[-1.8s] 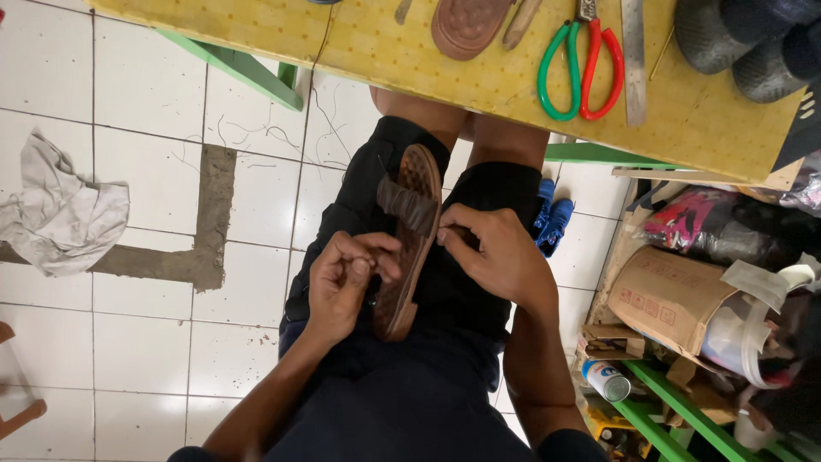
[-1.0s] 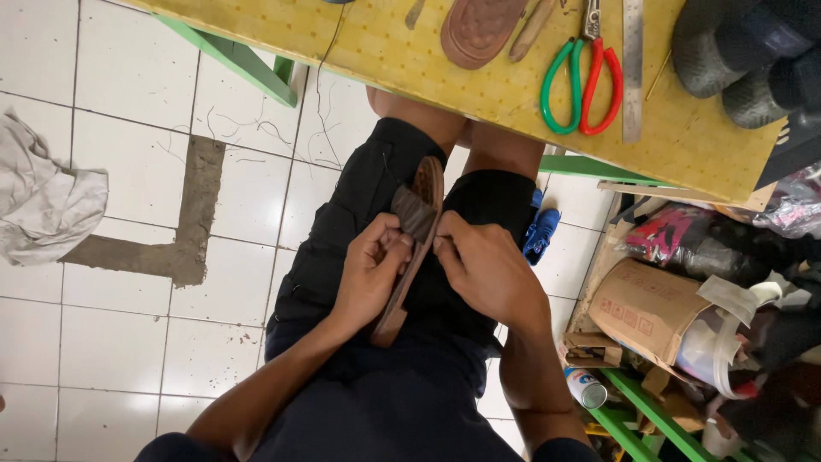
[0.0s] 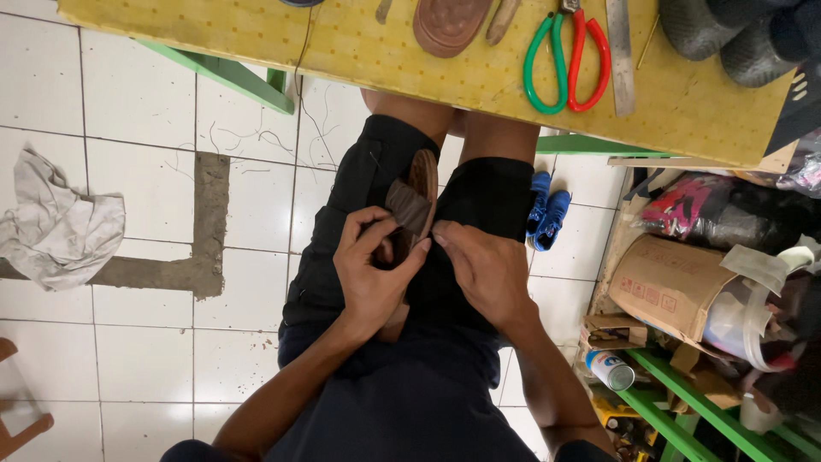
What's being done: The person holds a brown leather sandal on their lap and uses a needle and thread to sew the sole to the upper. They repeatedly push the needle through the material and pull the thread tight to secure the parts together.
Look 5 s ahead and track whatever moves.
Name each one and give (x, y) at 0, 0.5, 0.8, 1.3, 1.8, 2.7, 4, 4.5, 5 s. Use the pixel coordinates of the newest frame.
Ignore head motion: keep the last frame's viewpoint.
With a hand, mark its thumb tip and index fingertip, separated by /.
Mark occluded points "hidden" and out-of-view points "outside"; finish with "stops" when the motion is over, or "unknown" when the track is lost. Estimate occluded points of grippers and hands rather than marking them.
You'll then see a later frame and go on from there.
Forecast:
brown leather sandal: (410, 241) (407, 242) (404, 242) (403, 237) (406, 235) (401, 240) (393, 237) stops
wooden-handled stitching awl: hidden (468, 274) (461, 261) (464, 273) (468, 287) (509, 217) (416, 246) stops
dark sewing thread: hidden (445, 234) (426, 228) (426, 243) (426, 260) (448, 220) hidden hidden hidden
left hand: (425, 237)/(401, 228) (398, 231)/(404, 235) (379, 233)/(396, 244) (408, 236)/(394, 247) (409, 237)/(391, 241) (385, 247)/(394, 241) (366, 239)/(374, 233) (373, 234)/(373, 236) (366, 231)/(376, 238)
right hand: (443, 232)/(436, 238) (482, 243)/(475, 248) (467, 224)/(457, 232) (444, 227)/(440, 244) (440, 304)/(436, 246) (503, 205)/(503, 202) (372, 246)/(408, 231) (373, 239)/(399, 262) (375, 232)/(405, 253)

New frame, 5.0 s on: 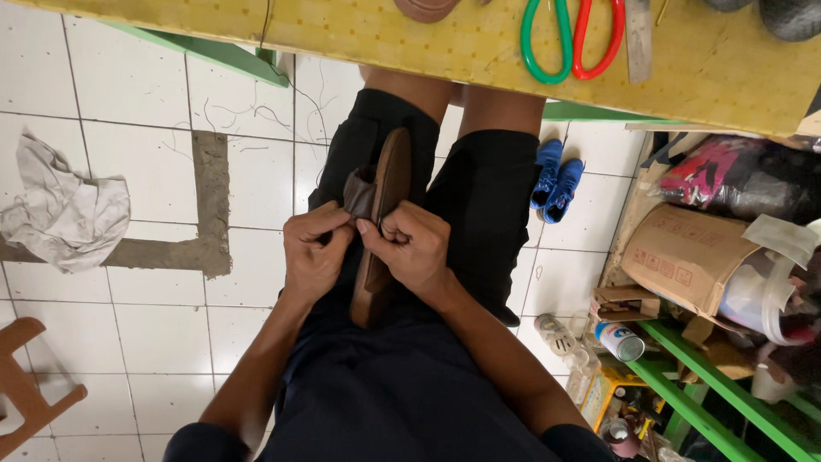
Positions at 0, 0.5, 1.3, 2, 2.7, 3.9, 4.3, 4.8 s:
brown leather sandal: (378, 223) (376, 231) (376, 227) (373, 225) (376, 224) (411, 222) (416, 228) (415, 230)
wooden-handled stitching awl: (408, 235) (410, 235) (408, 239) (406, 242) (412, 242) hidden (470, 228) (469, 234)
left hand: (352, 219)/(362, 227) (350, 226)/(356, 223) (375, 239)/(361, 221) (372, 236)/(361, 227) (379, 240)/(367, 231) (426, 247)/(422, 252) (407, 232)/(417, 218) (405, 239)/(408, 246)
right hand: (359, 222)/(393, 244) (360, 234)/(396, 240) (433, 230)/(423, 199) (382, 230)/(372, 220) (391, 231)/(375, 224) (442, 225)/(431, 208) (450, 226)/(465, 206) (447, 229)/(447, 236)

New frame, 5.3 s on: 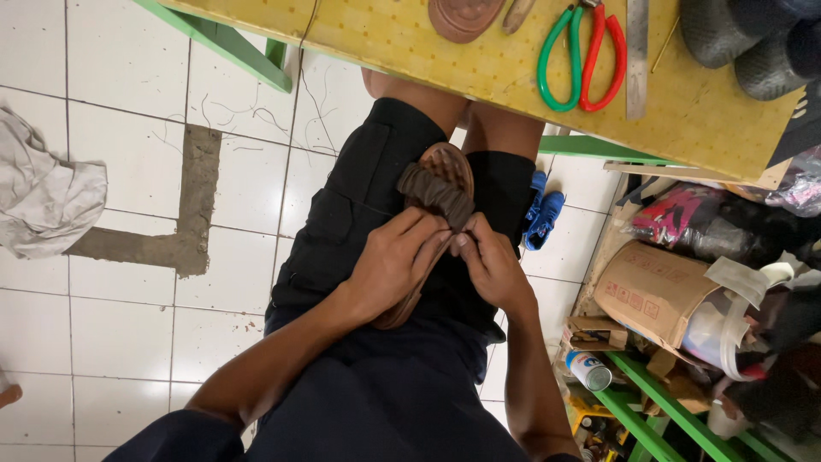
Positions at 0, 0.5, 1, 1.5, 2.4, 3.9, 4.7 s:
brown leather sandal: (427, 223) (427, 224) (422, 226) (418, 230) (408, 232) (412, 225) (411, 223)
wooden-handled stitching awl: (473, 247) (472, 253) (480, 251) (458, 271) (458, 258) hidden hidden
dark sewing thread: hidden hidden hidden (449, 236) hidden (369, 218) (397, 220)
left hand: (448, 230)/(452, 229) (438, 232)/(439, 232) (440, 234)/(430, 213) (409, 225)/(417, 225) (382, 217)/(399, 227) (329, 214)/(321, 235) (401, 225)/(400, 221)
right hand: (460, 233)/(459, 240) (456, 228)/(442, 233) (465, 237)/(462, 234) (479, 245)/(473, 251) (442, 233)/(468, 195) (399, 240)/(409, 228) (395, 237)/(414, 248)

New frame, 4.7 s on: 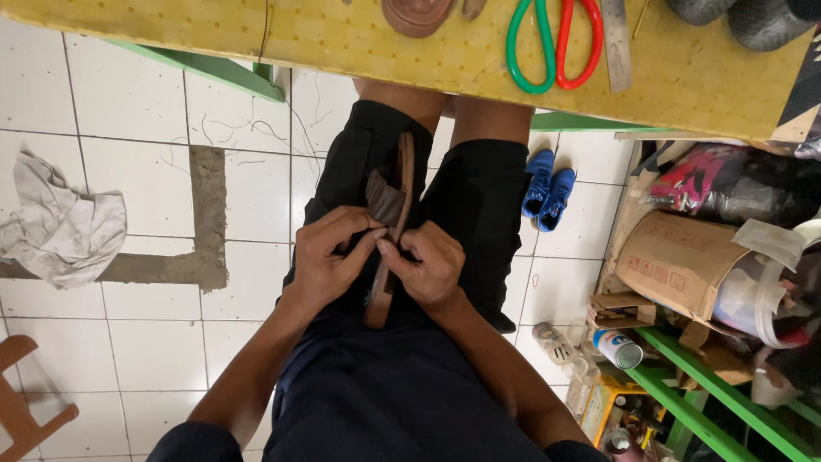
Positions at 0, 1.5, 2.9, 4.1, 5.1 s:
wooden-handled stitching awl: hidden (462, 248) (426, 250) (450, 235) (451, 242)
dark sewing thread: (377, 225) (440, 209) hidden hidden hidden
left hand: (382, 230)/(380, 226) (370, 233)/(367, 232) (386, 253)/(377, 242) (408, 237)/(412, 237) (409, 235)/(411, 240)
right hand: (379, 241)/(401, 250) (470, 213)/(457, 187) (404, 239)/(390, 238) (432, 228)/(417, 208) (436, 224)/(438, 235)

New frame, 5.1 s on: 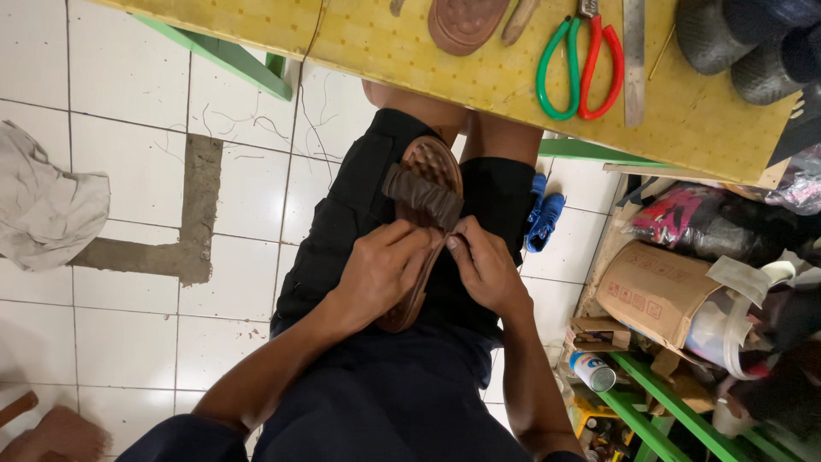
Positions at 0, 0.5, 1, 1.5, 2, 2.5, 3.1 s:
brown leather sandal: (419, 225) (420, 228) (422, 227) (423, 243) (420, 240) (395, 234) (402, 238)
wooden-handled stitching awl: (468, 252) (468, 255) (502, 255) (445, 288) (440, 280) (443, 276) (447, 270)
left hand: (431, 241)/(432, 247) (432, 240)/(431, 234) (444, 244)/(430, 219) (420, 237)/(394, 263) (398, 245)/(385, 264) (399, 241)/(392, 249) (410, 246)/(396, 242)
right hand: (454, 234)/(455, 244) (450, 231)/(441, 243) (490, 243)/(492, 235) (457, 254)/(453, 264) (440, 245)/(431, 254) (423, 246)/(420, 262) (430, 248)/(448, 204)

